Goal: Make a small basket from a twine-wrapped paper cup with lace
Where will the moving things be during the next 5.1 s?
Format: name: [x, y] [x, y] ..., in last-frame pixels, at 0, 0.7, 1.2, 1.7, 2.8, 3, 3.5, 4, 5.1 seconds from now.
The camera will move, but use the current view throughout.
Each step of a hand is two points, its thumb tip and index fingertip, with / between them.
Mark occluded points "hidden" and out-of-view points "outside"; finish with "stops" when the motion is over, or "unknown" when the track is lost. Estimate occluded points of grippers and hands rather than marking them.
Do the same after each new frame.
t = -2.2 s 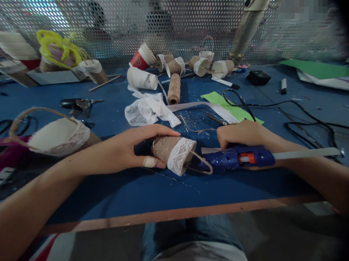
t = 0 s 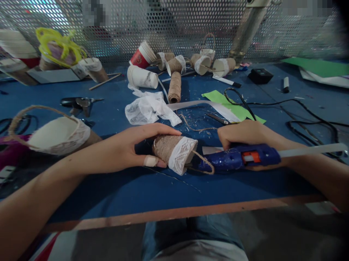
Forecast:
twine-wrapped cup basket with lace and handle: [176, 154] [176, 153] [175, 153] [176, 153] [177, 156] [178, 158] [182, 157] stops
blue hot glue gun: [240, 158] [240, 156] [241, 156] [239, 156] [250, 150] [245, 154] [242, 157] [239, 160] [241, 160]
left hand: [163, 165]/[181, 135] [163, 166]/[181, 136] [163, 165]/[181, 134] [163, 166]/[181, 135] [164, 170]/[182, 136] [164, 171]/[183, 140] [168, 165]/[187, 137] stops
right hand: [231, 162]/[236, 153] [232, 161]/[237, 153] [229, 163]/[235, 153] [232, 162]/[237, 153] [232, 166]/[238, 153] [232, 167]/[237, 155] [237, 170]/[236, 158] [228, 166]/[238, 160] [231, 167]/[235, 160]

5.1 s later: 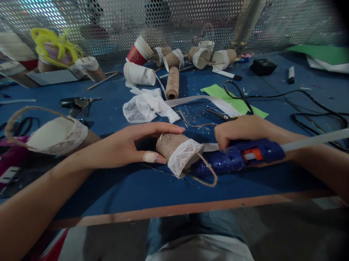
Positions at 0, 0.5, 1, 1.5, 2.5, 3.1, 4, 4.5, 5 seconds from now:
twine-wrapped cup basket with lace and handle: [178, 154] [179, 154] [179, 154] [178, 154] [168, 145] [163, 142] [160, 149] [163, 151] [164, 150]
blue hot glue gun: [240, 157] [238, 155] [240, 154] [241, 153] [267, 141] [265, 142] [255, 86] [248, 95] [250, 97]
left hand: [164, 163]/[184, 132] [166, 162]/[184, 133] [165, 164]/[183, 133] [164, 161]/[183, 131] [150, 147]/[173, 122] [142, 131]/[163, 132] [133, 146]/[164, 129] [137, 151]/[165, 130] [140, 150]/[167, 131]
right hand: [229, 164]/[234, 157] [227, 162]/[235, 154] [229, 162]/[238, 153] [231, 163]/[236, 154] [243, 124]/[248, 137] [241, 128]/[247, 136] [253, 94]/[254, 89] [260, 98]/[245, 96] [259, 93]/[241, 87]

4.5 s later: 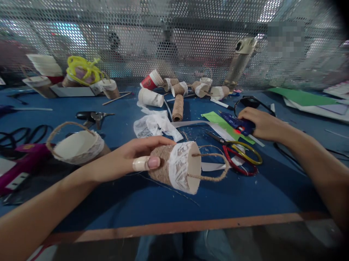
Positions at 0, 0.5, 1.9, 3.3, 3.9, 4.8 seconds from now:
twine-wrapped cup basket with lace and handle: [176, 167] [177, 166] [185, 167] [186, 160] stops
left hand: [160, 165]/[176, 149] [162, 165]/[178, 150] [168, 179]/[185, 149] [176, 180]/[182, 140] stops
right hand: [249, 127]/[238, 125] [249, 124]/[235, 118] [208, 150]/[207, 149] [214, 179]/[209, 176] [210, 176]/[208, 177] [208, 178]/[206, 171]

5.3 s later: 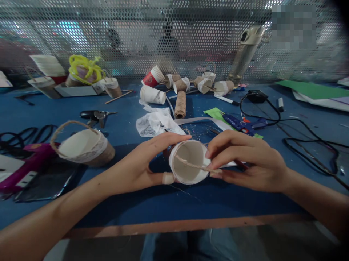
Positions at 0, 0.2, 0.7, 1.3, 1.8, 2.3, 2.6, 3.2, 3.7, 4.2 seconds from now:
twine-wrapped cup basket with lace and handle: [189, 161] [189, 162] [190, 162] [187, 155] [186, 151] stops
left hand: [180, 184]/[191, 141] [182, 188]/[190, 146] [183, 190]/[192, 147] [184, 187]/[186, 144] [180, 183]/[183, 136] [181, 183]/[182, 139] [181, 181]/[182, 139] [181, 179]/[182, 138] [181, 178]/[181, 138] [179, 174]/[181, 137]
right hand: [213, 172]/[210, 171] [212, 177]/[211, 171] [214, 176]/[212, 170] [219, 157]/[221, 152] [214, 157]/[219, 155] [214, 161]/[222, 160] [216, 165]/[221, 166] [218, 167]/[224, 170] [217, 165]/[228, 167] [210, 167]/[220, 170]

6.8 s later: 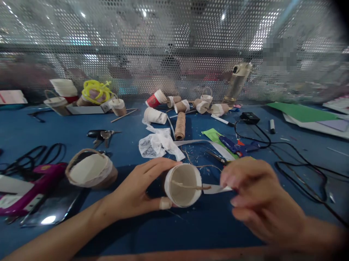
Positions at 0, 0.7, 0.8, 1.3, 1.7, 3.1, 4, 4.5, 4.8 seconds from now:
twine-wrapped cup basket with lace and handle: [183, 185] [185, 186] [185, 186] [186, 185] [186, 186] [180, 185] [182, 190] [185, 193] [186, 195]
left hand: [177, 212]/[182, 168] [177, 208]/[181, 165] [177, 208]/[182, 165] [180, 207]/[183, 166] [178, 209]/[181, 167] [180, 207]/[182, 166] [181, 217]/[185, 170] [179, 225]/[185, 172] [178, 227]/[184, 172]

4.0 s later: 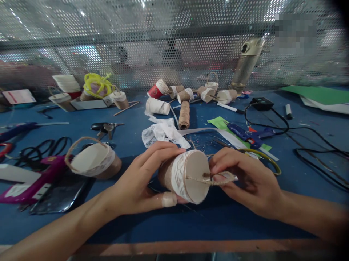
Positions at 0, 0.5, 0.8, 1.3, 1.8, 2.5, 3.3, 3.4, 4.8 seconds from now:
twine-wrapped cup basket with lace and handle: [186, 176] [189, 179] [190, 182] [193, 185] [192, 183] [191, 184] [188, 185] stops
left hand: [186, 205]/[188, 153] [183, 214]/[188, 156] [182, 217]/[187, 156] [184, 224]/[190, 160] [182, 219]/[189, 160] [182, 218]/[188, 160] [180, 222]/[189, 163] [179, 222]/[188, 162] [178, 218]/[187, 161]
right hand: [217, 178]/[215, 177] [219, 185]/[217, 181] [219, 187]/[217, 182] [220, 193]/[216, 186] [219, 188]/[214, 188] [218, 191]/[215, 187] [217, 193]/[212, 190] [216, 192]/[212, 188] [217, 196]/[207, 185]

